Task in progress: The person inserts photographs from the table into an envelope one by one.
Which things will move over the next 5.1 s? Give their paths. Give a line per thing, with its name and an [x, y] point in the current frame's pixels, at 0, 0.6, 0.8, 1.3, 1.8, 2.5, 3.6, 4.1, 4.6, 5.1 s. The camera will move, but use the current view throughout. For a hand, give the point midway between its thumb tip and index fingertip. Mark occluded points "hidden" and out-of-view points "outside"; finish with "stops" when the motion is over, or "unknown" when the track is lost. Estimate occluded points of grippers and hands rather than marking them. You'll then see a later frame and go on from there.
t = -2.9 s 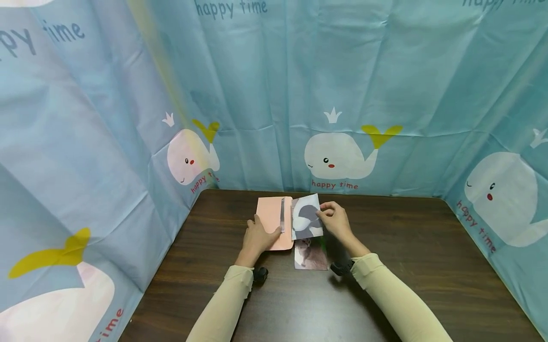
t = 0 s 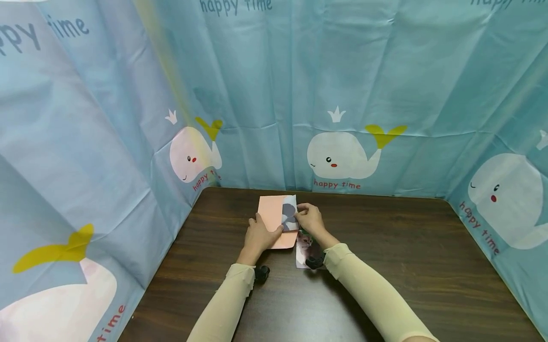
right hand: [291, 212] [284, 214] [282, 213] [280, 214] [285, 214] [310, 233] [319, 257] [318, 257] [319, 256] [326, 250]

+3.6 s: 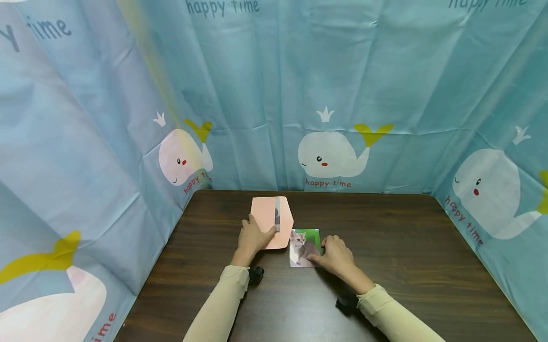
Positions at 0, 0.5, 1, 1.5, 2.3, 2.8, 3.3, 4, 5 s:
cat photograph with green background: [306, 248] [305, 249] [304, 248] [308, 245] [306, 216] [295, 214] [289, 214] [285, 215] [278, 214]
right hand: [312, 255] [311, 256] [312, 254] [318, 248] [315, 221] [304, 218] [296, 218] [289, 218] [277, 219]

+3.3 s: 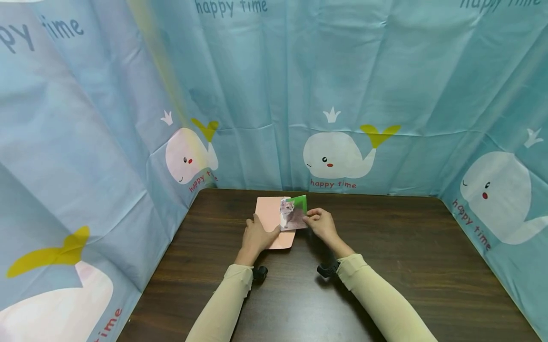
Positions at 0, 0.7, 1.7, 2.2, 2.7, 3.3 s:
cat photograph with green background: [294, 214] [290, 215] [283, 214] stops
right hand: [301, 218] [294, 218] [282, 219] [278, 219] stops

